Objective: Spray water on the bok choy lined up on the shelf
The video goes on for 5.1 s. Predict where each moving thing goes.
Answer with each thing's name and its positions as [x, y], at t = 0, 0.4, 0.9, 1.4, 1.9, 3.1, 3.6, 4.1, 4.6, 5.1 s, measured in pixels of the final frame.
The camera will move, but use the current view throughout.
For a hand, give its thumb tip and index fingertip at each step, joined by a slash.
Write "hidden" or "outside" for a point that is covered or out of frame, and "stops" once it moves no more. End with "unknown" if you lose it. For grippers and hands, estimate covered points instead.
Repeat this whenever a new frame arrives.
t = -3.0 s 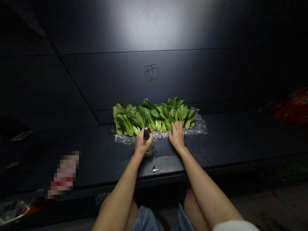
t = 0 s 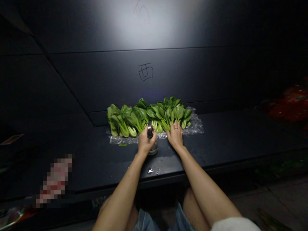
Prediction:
clear spray bottle with black trigger head: [152, 139] [153, 138] [155, 137] [156, 137] [156, 136] [159, 137] [158, 137] [151, 137] [145, 137] [141, 137]
left hand: [154, 132]/[154, 129] [156, 130]/[155, 126] [158, 130]/[157, 126] [160, 130]/[159, 126] [160, 129]/[159, 126] [164, 130]/[163, 127] [162, 130]/[162, 126] [154, 130]/[153, 127] [148, 129]/[146, 126] [144, 130]/[142, 127]
right hand: [169, 131]/[170, 123] [169, 130]/[171, 122] [173, 128]/[173, 120] [173, 128]/[173, 121] [174, 127]/[175, 120] [177, 128]/[179, 120] [179, 128]/[181, 120] [176, 128]/[178, 120] [172, 128]/[175, 120] [171, 128]/[174, 121]

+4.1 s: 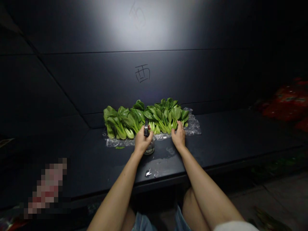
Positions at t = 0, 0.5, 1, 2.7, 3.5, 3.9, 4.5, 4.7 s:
clear spray bottle with black trigger head: [148, 139] [142, 139] [139, 140] [125, 141] [121, 142] [118, 143] [114, 144] [113, 145]
left hand: [151, 131]/[150, 128] [145, 131]/[144, 128] [141, 132]/[140, 128] [127, 132]/[125, 128] [122, 134]/[120, 130] [120, 134]/[118, 130] [116, 136]/[114, 132] [114, 136]/[113, 133]
right hand: [174, 129]/[176, 121] [170, 129]/[173, 121] [168, 130]/[171, 122] [162, 130]/[165, 122] [158, 132]/[159, 123] [156, 133]/[156, 124] [153, 134]/[153, 124] [153, 135]/[153, 124]

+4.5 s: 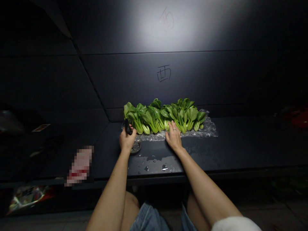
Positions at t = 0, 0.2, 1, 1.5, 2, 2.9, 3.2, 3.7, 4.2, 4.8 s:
clear spray bottle with black trigger head: [132, 137] [131, 138] [128, 136] [132, 136] [137, 137] [147, 137] [147, 136] [148, 137] [148, 137] [151, 137]

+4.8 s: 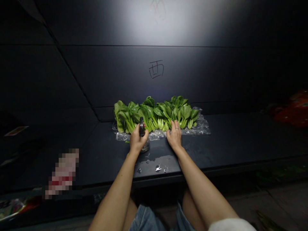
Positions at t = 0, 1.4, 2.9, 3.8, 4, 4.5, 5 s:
clear spray bottle with black trigger head: [143, 137] [153, 137] [165, 136] [169, 135] stops
left hand: [146, 130]/[145, 125] [156, 131]/[156, 128] [168, 129]/[167, 125] [173, 129]/[173, 126] stops
right hand: [169, 130]/[171, 121] [182, 130]/[186, 121] [187, 132]/[190, 123] [189, 130]/[192, 122] stops

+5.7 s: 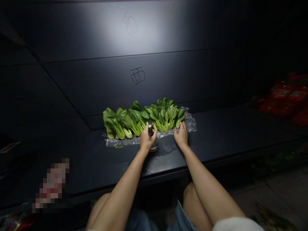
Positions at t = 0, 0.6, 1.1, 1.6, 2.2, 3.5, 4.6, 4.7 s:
clear spray bottle with black trigger head: [152, 137] [147, 139] [145, 139] [141, 140] [135, 142] [122, 144] [118, 145] [118, 145]
left hand: [155, 131]/[154, 127] [150, 131]/[149, 127] [147, 132]/[146, 128] [143, 134]/[143, 130] [137, 135]/[136, 131] [124, 135]/[123, 133] [119, 136]/[117, 132] [119, 136]/[117, 133]
right hand: [176, 129]/[179, 122] [174, 129]/[177, 121] [173, 129]/[175, 121] [170, 129]/[174, 122] [166, 130]/[169, 122] [162, 131]/[164, 122] [160, 132]/[161, 123] [160, 132]/[161, 123]

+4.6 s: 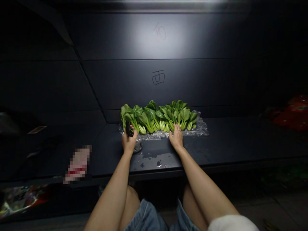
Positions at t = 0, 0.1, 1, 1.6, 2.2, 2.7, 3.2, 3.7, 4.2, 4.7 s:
clear spray bottle with black trigger head: [133, 138] [133, 138] [130, 139] [130, 139] [135, 139] [142, 140] [145, 140] [149, 139] [155, 137] [155, 138]
left hand: [135, 130]/[133, 127] [135, 130]/[133, 127] [131, 131]/[128, 128] [131, 132]/[129, 128] [137, 131]/[135, 127] [146, 131]/[144, 128] [149, 133]/[148, 129] [156, 134]/[154, 130] [160, 132]/[159, 129] [161, 132]/[160, 130]
right hand: [171, 132]/[173, 124] [171, 132]/[173, 124] [169, 132]/[171, 124] [169, 132]/[171, 124] [169, 132]/[172, 124] [170, 132]/[172, 124] [171, 132]/[173, 124] [174, 132]/[176, 124] [175, 131]/[178, 123] [178, 130]/[181, 122]

